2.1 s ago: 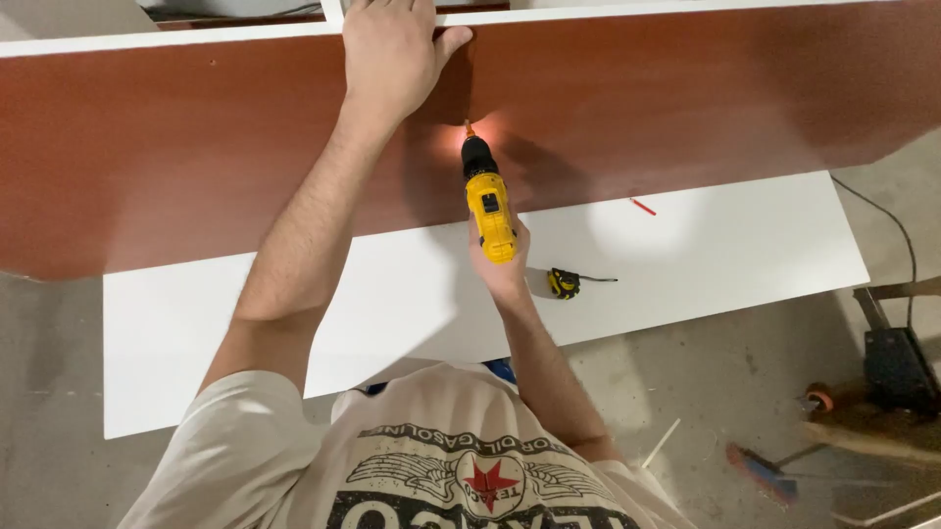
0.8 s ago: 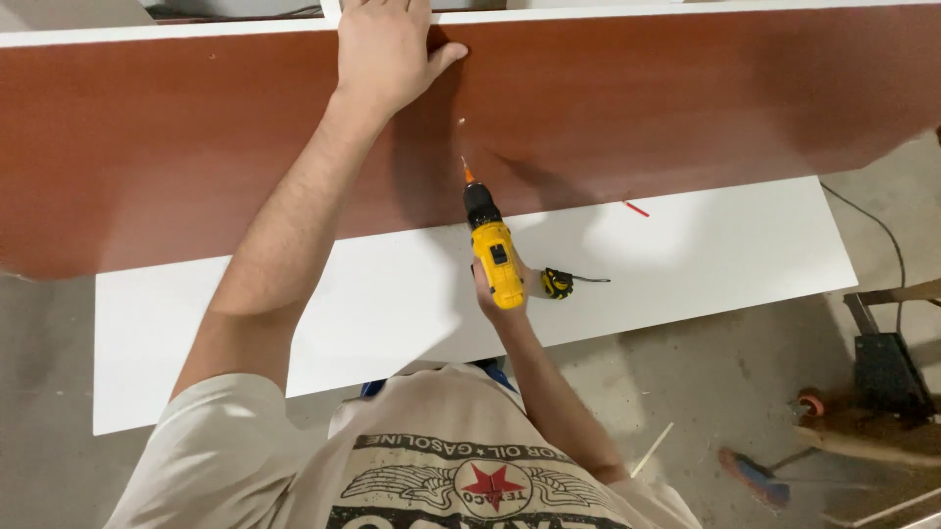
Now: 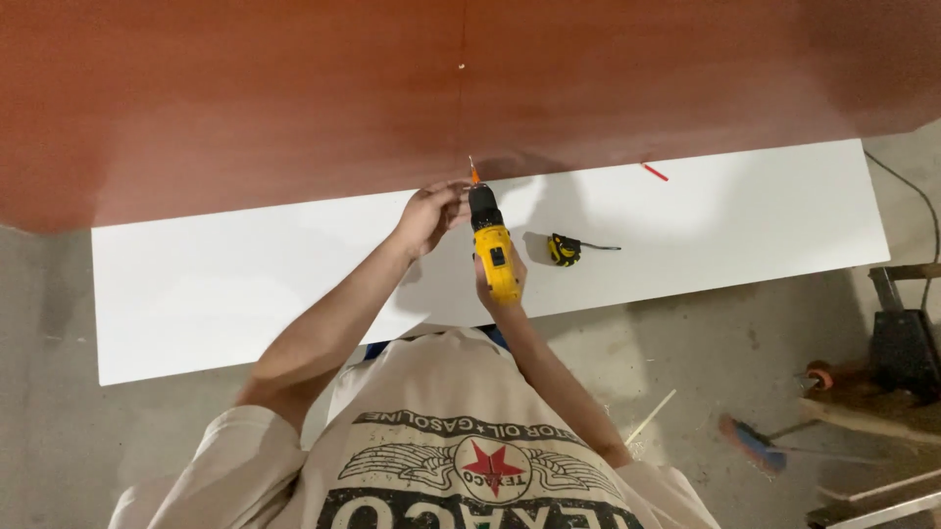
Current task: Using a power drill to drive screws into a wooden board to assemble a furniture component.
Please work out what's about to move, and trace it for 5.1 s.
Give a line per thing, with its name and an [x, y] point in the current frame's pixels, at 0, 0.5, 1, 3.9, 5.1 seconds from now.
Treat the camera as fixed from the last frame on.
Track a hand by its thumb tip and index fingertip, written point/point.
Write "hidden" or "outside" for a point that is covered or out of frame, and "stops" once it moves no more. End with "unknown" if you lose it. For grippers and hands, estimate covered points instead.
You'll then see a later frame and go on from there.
yellow and black cordless drill: [493, 250] [478, 207] [479, 202] [495, 240] [560, 309]
left hand: [464, 188]/[474, 183] [465, 133]/[467, 122] [464, 129]/[467, 124] unknown
right hand: [478, 245]/[488, 243] [498, 209]/[487, 201] [498, 205]/[488, 196] [475, 243]/[491, 229] [538, 304]/[553, 303]

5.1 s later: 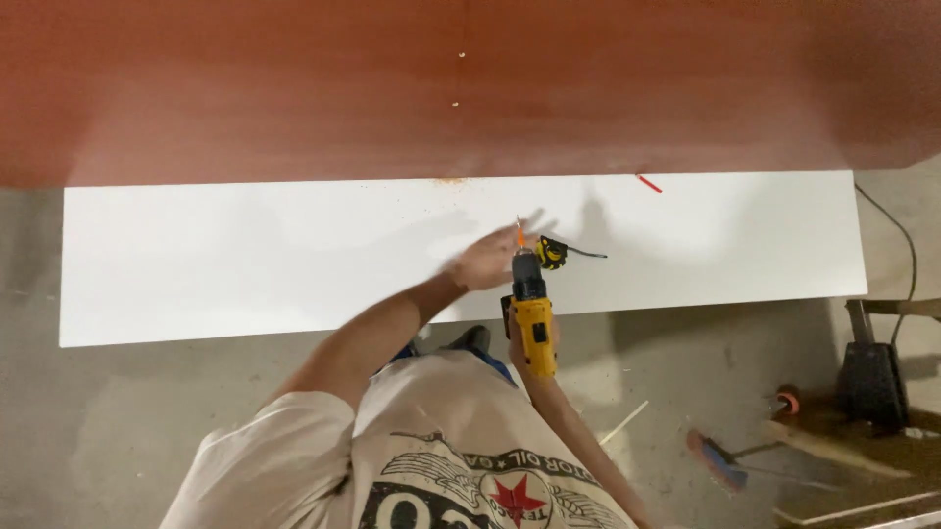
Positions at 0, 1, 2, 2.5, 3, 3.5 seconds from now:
yellow and black cordless drill: [532, 316] [467, 248] stops
yellow and black tape measure: [550, 253] [582, 237] stops
left hand: [530, 269]/[540, 226] [451, 191]/[448, 183] [449, 182]/[447, 173] [437, 167]/[434, 160] unknown
right hand: [511, 310]/[526, 309] [478, 251]/[481, 226] [479, 239]/[475, 214] [482, 235]/[477, 213] [484, 238]/[479, 218] [485, 239]/[481, 220]

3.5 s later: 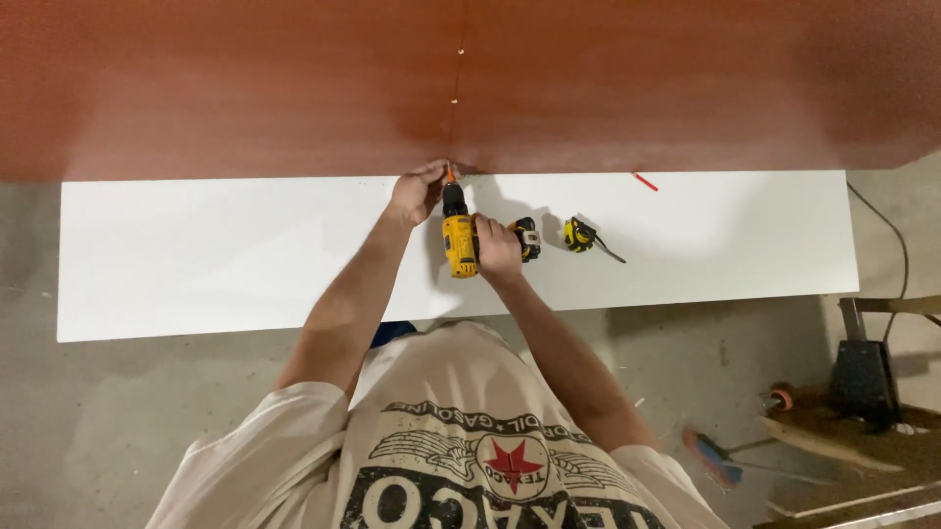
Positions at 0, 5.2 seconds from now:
yellow and black cordless drill: [462, 240] [495, 275]
left hand: [448, 166]/[451, 160] outside
right hand: [480, 234]/[476, 216] [489, 292]/[500, 265]

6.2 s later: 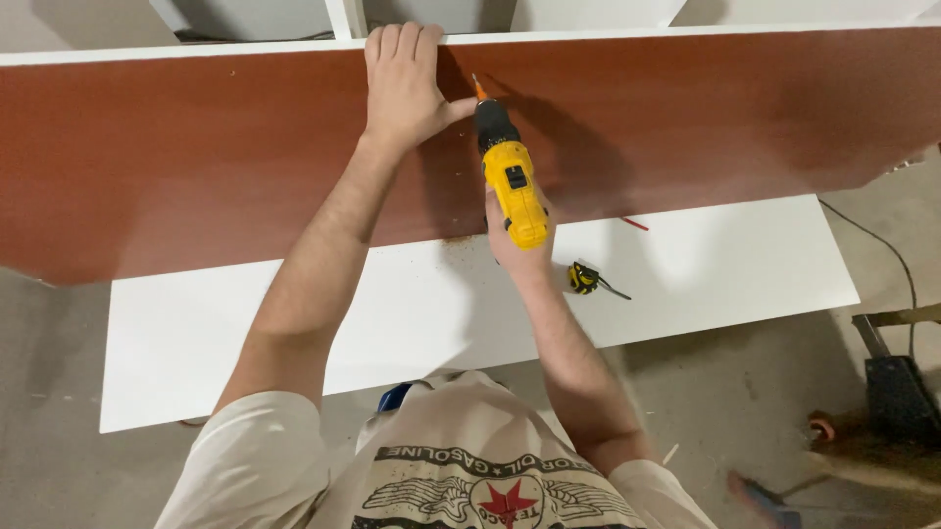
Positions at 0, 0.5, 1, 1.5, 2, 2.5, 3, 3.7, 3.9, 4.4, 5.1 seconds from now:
yellow and black cordless drill: [510, 178] [496, 173] [491, 174] [489, 168] [488, 161] [487, 156] [487, 153] [563, 290] [575, 299] [497, 315] [233, 301]
left hand: [488, 103]/[438, 37] [479, 96]/[435, 38] [474, 97]/[435, 38] [465, 84]/[437, 42] [461, 82]/[436, 42] [467, 75]/[435, 46] [470, 76]/[434, 45] [497, 195]/[513, 132] [481, 271]/[470, 270] [348, 341]/[339, 341] [157, 166]/[33, 64]
right hand: [487, 190]/[502, 178] [475, 185]/[496, 161] [472, 188]/[490, 170] [472, 187]/[500, 159] [471, 182]/[497, 152] [474, 175]/[496, 147] [472, 172]/[491, 151] [542, 292]/[553, 302] [559, 292]/[560, 320] [470, 318]/[486, 345] [207, 304]/[222, 297]

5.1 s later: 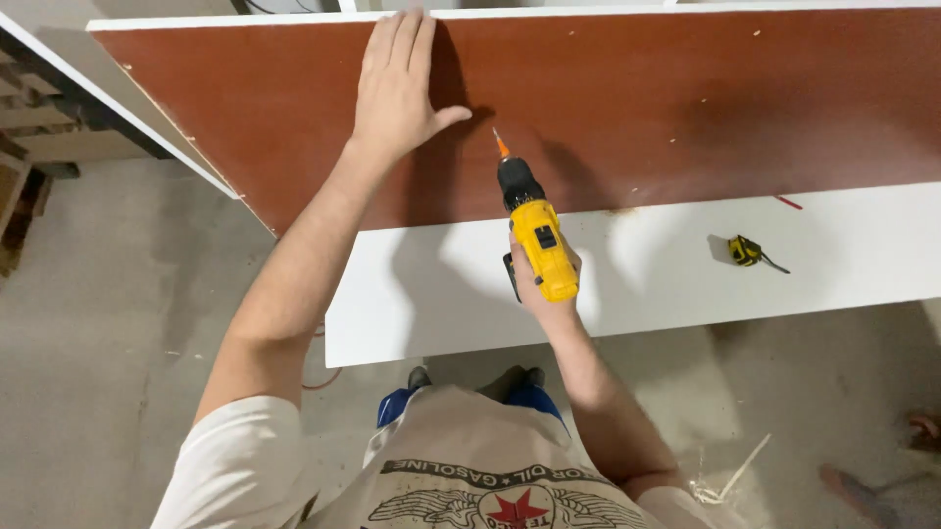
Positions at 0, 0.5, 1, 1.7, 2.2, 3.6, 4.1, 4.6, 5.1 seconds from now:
yellow and black cordless drill: [538, 237] [496, 154] [491, 145] [487, 143] [488, 135] [484, 123] [497, 164] [544, 265] [513, 265]
left hand: [470, 116]/[428, 18] [480, 77]/[433, 16] [478, 71]/[434, 15] [470, 77]/[433, 16] [459, 81]/[435, 13] [456, 69]/[433, 23] [458, 78]/[435, 12] [457, 251]/[437, 237] [454, 188]/[452, 190]
right hand: [514, 238]/[526, 233] [477, 166]/[495, 148] [474, 157]/[489, 138] [473, 155]/[485, 134] [475, 155]/[490, 136] [472, 142]/[486, 136] [479, 175]/[496, 162] [529, 265]/[538, 262] [526, 258]/[525, 257]

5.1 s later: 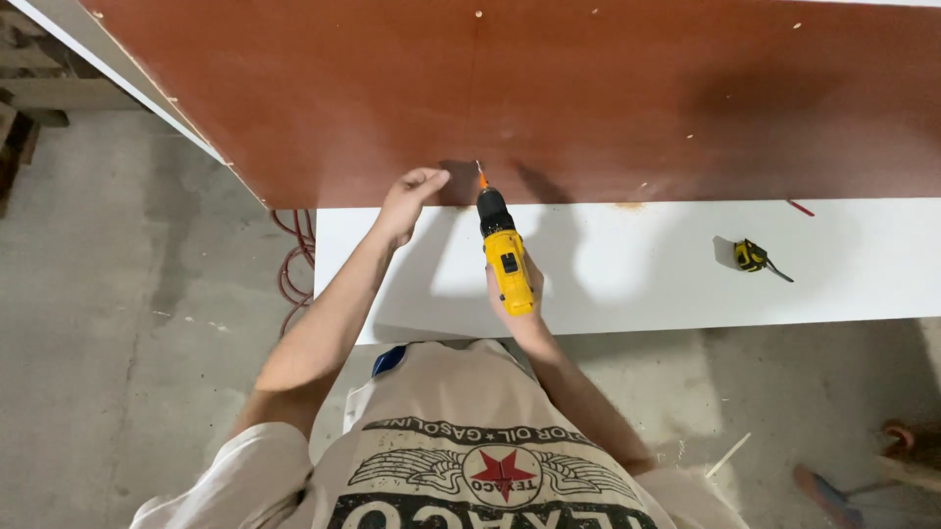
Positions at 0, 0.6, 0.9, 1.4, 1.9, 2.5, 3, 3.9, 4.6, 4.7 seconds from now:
yellow and black cordless drill: [504, 257] [479, 194] [477, 190] [476, 190] [476, 190] [476, 188] [474, 186] [474, 179] [477, 172] [479, 183]
left hand: [447, 172]/[446, 173] [463, 127]/[469, 131] [460, 122]/[464, 133] [459, 124]/[464, 133] [457, 124]/[461, 134] [447, 107]/[439, 109] [453, 39]/outside [451, 49]/outside [451, 57]/outside [449, 58]/outside
right hand: [517, 250]/[517, 250] [485, 198]/[484, 192] [470, 193]/[475, 181] [481, 191]/[482, 181] [462, 196]/[479, 185] [459, 198]/[478, 182] [461, 202]/[485, 179] [462, 193]/[485, 166] [462, 188]/[476, 178] [461, 198]/[484, 179]

